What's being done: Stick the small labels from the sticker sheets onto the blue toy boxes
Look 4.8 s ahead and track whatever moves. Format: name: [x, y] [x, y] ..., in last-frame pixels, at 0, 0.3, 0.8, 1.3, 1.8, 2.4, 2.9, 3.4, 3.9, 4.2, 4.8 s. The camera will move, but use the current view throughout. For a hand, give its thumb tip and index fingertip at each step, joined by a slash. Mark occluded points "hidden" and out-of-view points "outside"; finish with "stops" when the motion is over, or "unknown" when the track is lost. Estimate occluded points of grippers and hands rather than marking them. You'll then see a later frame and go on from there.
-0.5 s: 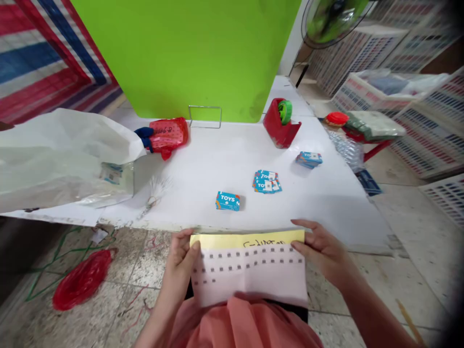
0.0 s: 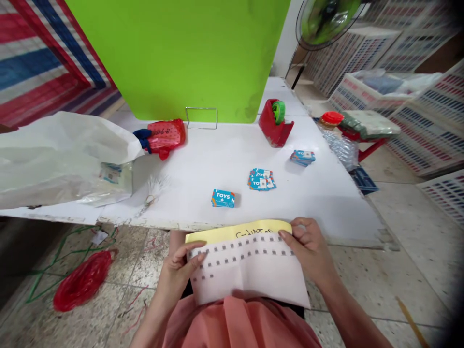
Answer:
white sticker sheet with yellow backing: [246, 263] [245, 263] [241, 259] [240, 258] [232, 253] [208, 264] [203, 277] [210, 263] [213, 250] [200, 255] [194, 251]
small white label: hidden hidden hidden hidden hidden hidden hidden [226, 229] [231, 218] [232, 195] [228, 197]
left hand: [203, 255]/[203, 245] [204, 251]/[204, 242] [202, 253]/[198, 244] [199, 252]/[196, 245] [186, 246]/[185, 251] [211, 254]/[214, 251] [202, 251]/[205, 261] [207, 236]/[207, 252] [208, 229]/[205, 246] [216, 236]/[223, 241] [225, 229]/[227, 231]

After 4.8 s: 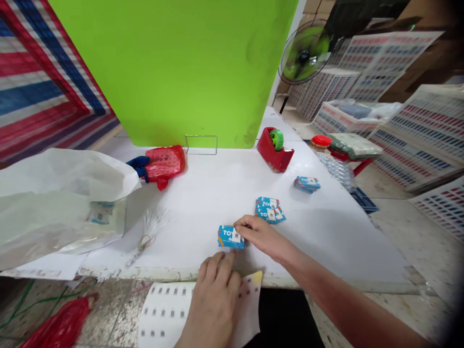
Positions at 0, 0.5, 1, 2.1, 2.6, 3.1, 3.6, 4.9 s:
white sticker sheet with yellow backing: [199, 314] [198, 313] [198, 313] [197, 317] [198, 313] [199, 297] [204, 302] [229, 329]
blue TOYS card: [231, 236] [231, 236] [231, 236] [232, 226] [233, 225] [241, 216] [270, 215] [272, 215]
small white label: [236, 235] [236, 235] [236, 234] [237, 228] [238, 226] [246, 218] [274, 215] [273, 215]
left hand: [238, 280]/[239, 282] [236, 277]/[239, 279] [234, 268]/[238, 271] [229, 280]/[235, 284] [230, 275]/[238, 277] [235, 265]/[239, 266] [236, 287]/[236, 296] [228, 270]/[225, 291]
right hand: [236, 228]/[235, 233] [236, 227]/[235, 232] [240, 229]/[237, 231] [238, 223]/[240, 225] [238, 223]/[240, 224] [247, 214]/[248, 210] [274, 206]/[270, 205] [252, 277]/[242, 277]

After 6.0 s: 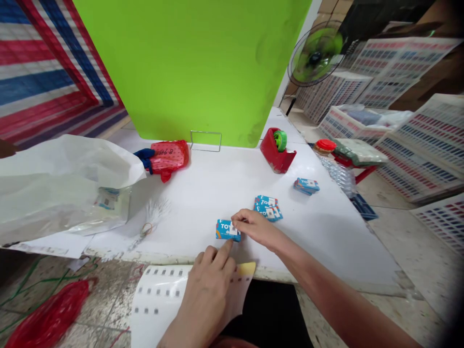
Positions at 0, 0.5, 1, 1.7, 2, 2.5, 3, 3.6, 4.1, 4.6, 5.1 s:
white sticker sheet with yellow backing: [190, 302] [192, 299] [193, 300] [194, 303] [194, 302] [194, 292] [198, 276] [196, 294] [224, 310] stops
blue TOYS card: [228, 229] [228, 229] [229, 227] [242, 213] [237, 217] [230, 223] [233, 216] [268, 214] stops
small white label: [233, 228] [233, 228] [234, 228] [247, 214] [242, 219] [235, 225] [238, 218] [270, 213] stops
left hand: [223, 270]/[231, 273] [225, 261]/[232, 265] [226, 269]/[235, 270] [226, 278]/[236, 280] [228, 277]/[236, 278] [229, 259]/[233, 258] [226, 253]/[233, 254] [219, 283]/[231, 289] [233, 271]/[236, 269] [228, 260]/[228, 277] [227, 257]/[223, 276]
right hand: [235, 223]/[233, 226] [235, 223]/[234, 225] [236, 223]/[237, 226] [247, 210]/[251, 212] [243, 215]/[246, 216] [235, 221]/[236, 223] [240, 215]/[241, 217] [273, 207]/[269, 202] [259, 268]/[250, 258] [252, 260]/[241, 255] [248, 258]/[240, 249]

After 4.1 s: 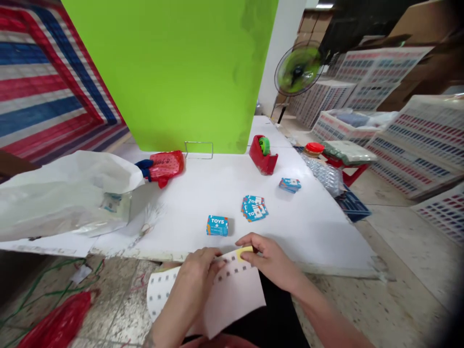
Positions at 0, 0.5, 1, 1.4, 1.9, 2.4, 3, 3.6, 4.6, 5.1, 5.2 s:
white sticker sheet with yellow backing: [210, 290] [208, 290] [208, 288] [203, 282] [193, 270] [195, 264] [195, 267] [194, 288] [203, 292] [210, 291] [199, 287]
blue TOYS card: [218, 224] [218, 224] [218, 224] [218, 224] [218, 224] [218, 224] [218, 224] [227, 215] [249, 211] stops
small white label: hidden [221, 248] [220, 244] [224, 229] [221, 219] [220, 219] [220, 221] [230, 215] [253, 212] stops
small white label: hidden hidden hidden hidden hidden hidden hidden hidden [220, 250] [221, 253] [225, 240]
left hand: [218, 258]/[222, 257] [214, 248]/[214, 263] [213, 246]/[209, 262] [209, 251]/[211, 263] [214, 257]/[222, 259] [217, 252]/[221, 255] [218, 253]/[221, 255] [214, 275]/[220, 277] [206, 257]/[213, 264] [206, 252]/[210, 265] [202, 255]/[209, 263]
right hand: [241, 254]/[235, 247] [234, 247]/[225, 243] [231, 246]/[224, 238] [230, 229]/[230, 232] [222, 216]/[222, 218] [222, 217]/[221, 219] [224, 218]/[223, 219] [232, 210]/[235, 205] [230, 249]/[221, 247] [230, 251]/[223, 255] [230, 233]/[228, 238]

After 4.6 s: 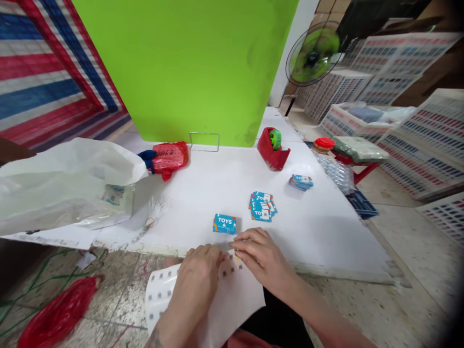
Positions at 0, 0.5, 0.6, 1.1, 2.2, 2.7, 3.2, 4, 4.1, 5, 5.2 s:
white sticker sheet with yellow backing: [212, 295] [219, 295] [207, 289] [205, 275] [203, 283] [204, 289] [208, 272] [219, 294] [222, 297] [223, 294] [217, 282]
blue TOYS card: [225, 223] [225, 223] [225, 223] [225, 223] [225, 218] [232, 216] [229, 213] [262, 210] stops
small white label: [231, 253] [233, 257] [237, 243] [230, 223] [229, 220] [237, 218] [234, 215] [267, 212] [267, 212] [267, 212] hidden
small white label: hidden hidden hidden hidden hidden hidden hidden hidden hidden [238, 246] [239, 225]
left hand: [214, 258]/[221, 265] [213, 252]/[218, 266] [209, 255]/[217, 263] [221, 260]/[229, 262] [218, 267]/[226, 268] [220, 270]/[229, 271] [221, 248]/[227, 246] [222, 261]/[229, 265] [225, 259]/[229, 256] [214, 249]/[215, 264] [218, 256]/[221, 264]
right hand: [241, 251]/[231, 249] [240, 253]/[233, 258] [240, 235]/[238, 239] [230, 217]/[229, 219] [231, 215]/[233, 216] [236, 214]/[240, 215] [234, 212]/[236, 214] [253, 241]/[244, 236] [250, 251]/[239, 246] [244, 243]/[240, 247] [242, 219]/[242, 223]

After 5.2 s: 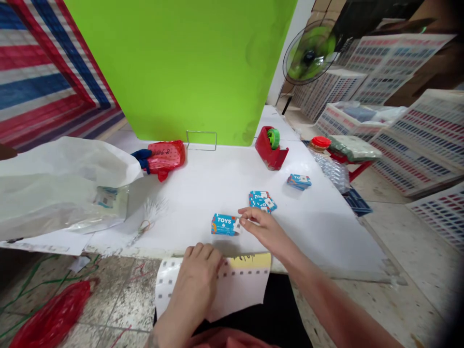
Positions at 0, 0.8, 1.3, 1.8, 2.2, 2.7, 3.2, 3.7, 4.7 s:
white sticker sheet with yellow backing: [216, 285] [213, 271] [217, 283] [210, 299] [207, 302] [209, 290] [227, 288] [223, 279] [221, 275]
blue TOYS card: [224, 223] [224, 223] [224, 223] [225, 215] [230, 219] [262, 212] stops
small white label: [238, 226] [229, 222] [229, 223] [230, 217] [235, 221] [268, 212] stops
left hand: [217, 259]/[220, 267] [222, 260]/[228, 259] [228, 253]/[228, 254] [218, 278]/[226, 278] [226, 283]/[224, 290] [223, 269]/[221, 276] [221, 259]/[225, 263] [216, 248]/[218, 262] [210, 249]/[214, 258]
right hand: [241, 220]/[241, 224] [230, 216]/[229, 219] [231, 217]/[230, 219] [232, 213]/[233, 213] [235, 217]/[238, 212] [266, 209]/[263, 203] [245, 256]/[231, 251] [242, 252]/[229, 244] [236, 253]/[231, 255]

